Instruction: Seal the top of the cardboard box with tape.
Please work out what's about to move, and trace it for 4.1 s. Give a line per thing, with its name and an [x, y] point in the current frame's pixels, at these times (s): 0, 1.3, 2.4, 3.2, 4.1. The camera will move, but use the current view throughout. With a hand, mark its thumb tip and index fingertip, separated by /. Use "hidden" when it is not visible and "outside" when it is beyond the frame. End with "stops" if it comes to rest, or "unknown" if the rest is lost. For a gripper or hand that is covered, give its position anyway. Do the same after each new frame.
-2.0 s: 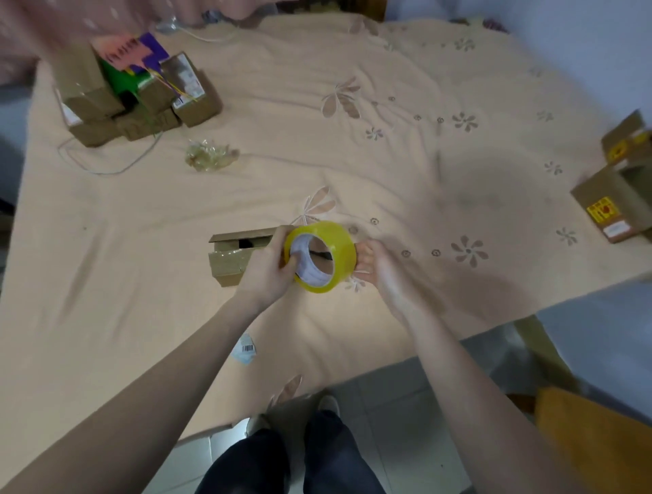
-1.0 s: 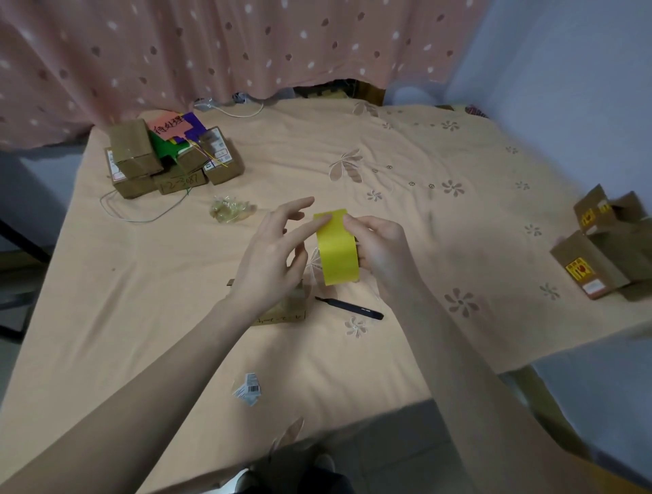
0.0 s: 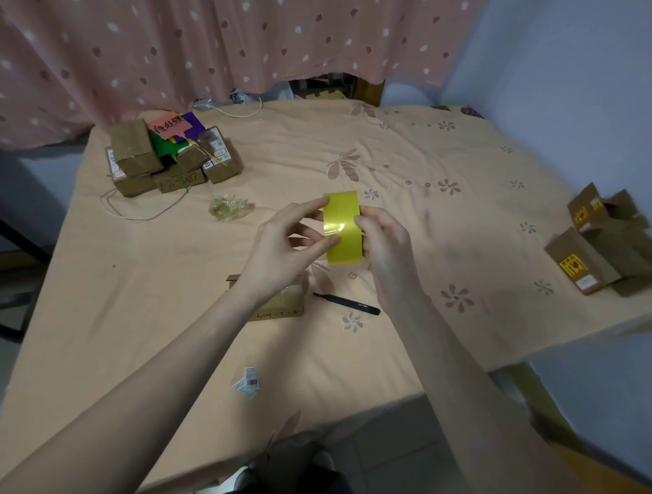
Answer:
yellow tape roll: [342, 227] [344, 229] [343, 231] [341, 237] [343, 251]
left hand: [334, 238]/[332, 198] [340, 243]/[333, 200] [344, 227]/[342, 214] [326, 215]/[329, 219] [323, 218]/[328, 222]
right hand: [355, 222]/[345, 216] [362, 229]/[347, 217] [345, 242]/[349, 203] [340, 238]/[344, 210] [343, 229]/[356, 188]

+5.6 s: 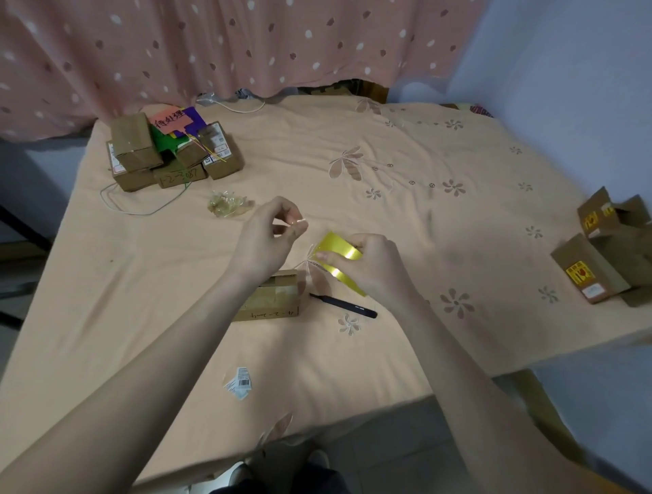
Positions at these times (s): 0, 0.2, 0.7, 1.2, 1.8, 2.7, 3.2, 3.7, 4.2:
yellow tape roll: [341, 262] [335, 263] [297, 271] [294, 272] [284, 280] [266, 280] [293, 274] [293, 278] [288, 274]
small cardboard box with white shipping label: [268, 296] [268, 296] [268, 296] [268, 296] [270, 296] [251, 298] stops
left hand: [302, 221]/[299, 221] [295, 227]/[293, 228] [251, 234]/[255, 228] [238, 246]/[232, 236] [239, 291]/[255, 257] [216, 270]/[196, 268] [212, 281]/[191, 279] [219, 288]/[216, 284] [210, 291]/[213, 284]
right hand: [316, 250]/[354, 267] [309, 260]/[351, 268] [293, 255]/[314, 275] [277, 254]/[293, 254] [272, 265]/[281, 272] [254, 267]/[272, 274] [246, 273]/[254, 278] [244, 275]/[252, 279] [243, 274]/[249, 276]

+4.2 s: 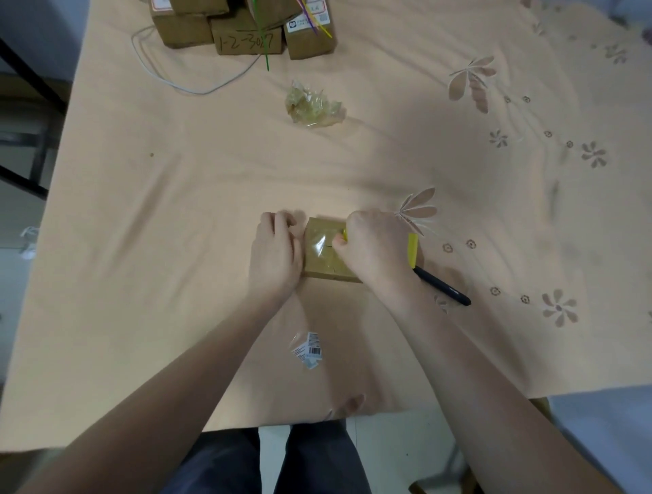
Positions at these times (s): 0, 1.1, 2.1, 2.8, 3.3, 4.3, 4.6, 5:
yellow tape roll: [411, 249] [405, 256] [432, 315] [429, 317] [432, 319] [469, 281] [487, 225] [441, 191]
small cardboard box with white shipping label: [329, 251] [353, 248] [369, 257] [363, 256] [365, 256] [393, 265] [411, 242] [391, 260]
left hand: [289, 236]/[289, 224] [353, 279]/[334, 216] [350, 286]/[346, 221] [364, 306]/[382, 253] [378, 319]/[404, 266] [418, 306]/[425, 237] [434, 278]/[406, 194] [428, 272]/[394, 209]
right hand: [341, 227]/[356, 238] [407, 214]/[421, 247] [398, 283]/[407, 286] [397, 282]/[406, 285] [397, 282]/[431, 296] [452, 272]/[474, 269] [449, 246]/[539, 197] [415, 232]/[484, 183]

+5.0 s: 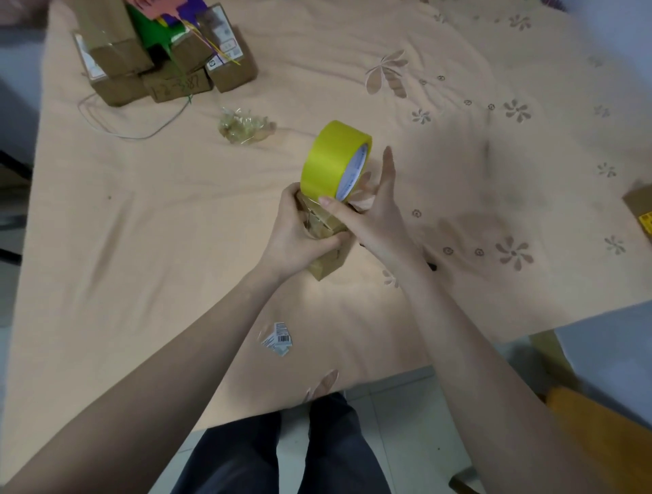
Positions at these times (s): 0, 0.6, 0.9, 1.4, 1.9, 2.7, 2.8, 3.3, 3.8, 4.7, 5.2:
yellow tape roll: [336, 162] [340, 183] [336, 187] [329, 194] [330, 199] [338, 165] [336, 164] [340, 161] [340, 160] [334, 159] [321, 169]
small cardboard box with white shipping label: [325, 236] [320, 245] [317, 249] [318, 256] [321, 259] [330, 240] [329, 239] [330, 237] [330, 239] [329, 236] [319, 259]
black utility knife: [430, 265] [430, 265] [430, 265] [430, 265] [412, 262] [390, 259] [391, 254] [396, 232] [360, 216] [417, 226] [364, 258]
left hand: [350, 235]/[313, 190] [304, 222]/[309, 200] [299, 227]/[296, 205] [300, 222]/[299, 201] [300, 237]/[299, 216] [320, 213]/[327, 192] [320, 211]/[327, 189] [330, 228]/[325, 187] [329, 226]/[325, 187] [327, 225]/[321, 191] [322, 225]/[314, 192]
right hand: [316, 200]/[379, 149] [315, 222]/[367, 169] [310, 227]/[361, 178] [298, 230]/[356, 176] [327, 253]/[355, 153] [399, 272]/[404, 259] [400, 264]/[406, 256] [392, 239]/[400, 233] [356, 218]/[364, 222] [412, 232]/[421, 233] [378, 274]/[372, 264]

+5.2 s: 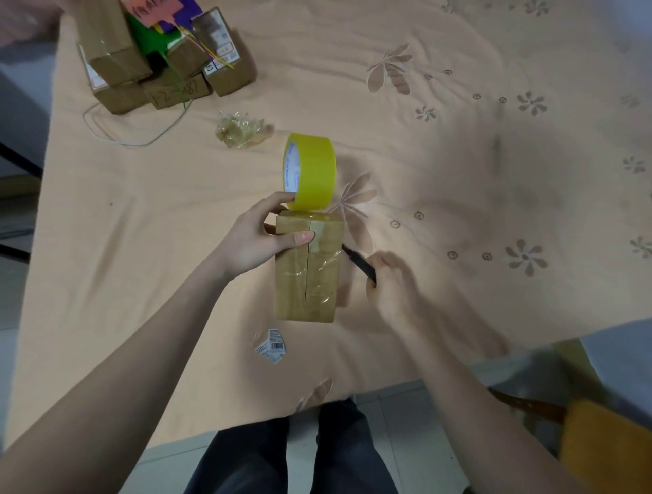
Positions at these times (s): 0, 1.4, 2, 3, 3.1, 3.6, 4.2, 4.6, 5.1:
yellow tape roll: [310, 172] [329, 205] [337, 210] stops
small cardboard box with white shipping label: [309, 266] [247, 276] [255, 275] [258, 283] [258, 283] [256, 273] [225, 214] [209, 209] [208, 214]
black utility knife: [361, 263] [361, 282] stops
left hand: [311, 231]/[303, 196] [280, 259]/[273, 239] [212, 245]/[211, 238] [242, 239]/[240, 225] [243, 239]/[243, 239] [229, 229]/[221, 225] [202, 224]/[161, 181] [172, 234]/[163, 214] [174, 228]/[168, 197]
right hand: [376, 280]/[370, 269] [346, 205]/[341, 194] [297, 239]/[303, 225] [253, 236]/[262, 239] [253, 235]/[262, 241] [269, 229]/[274, 220] [252, 211]/[272, 196] [237, 230]/[239, 200] [242, 220]/[238, 190]

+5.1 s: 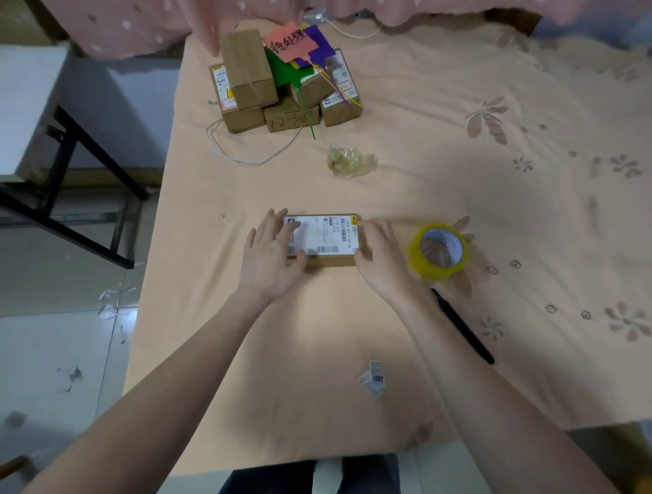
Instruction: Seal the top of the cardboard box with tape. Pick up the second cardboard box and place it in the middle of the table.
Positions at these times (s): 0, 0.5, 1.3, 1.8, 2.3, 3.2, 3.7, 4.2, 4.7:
open cardboard box with yellow sticker: hidden outside outside outside outside outside outside [626, 291] [478, 344]
left hand: [300, 251]/[296, 220] [478, 228]/[474, 188] outside outside outside outside outside [612, 306]/[626, 335] [442, 391]/[450, 425]
right hand: [360, 251]/[358, 222] [545, 243]/[572, 201] outside outside outside outside outside outside [548, 305]/[578, 326]

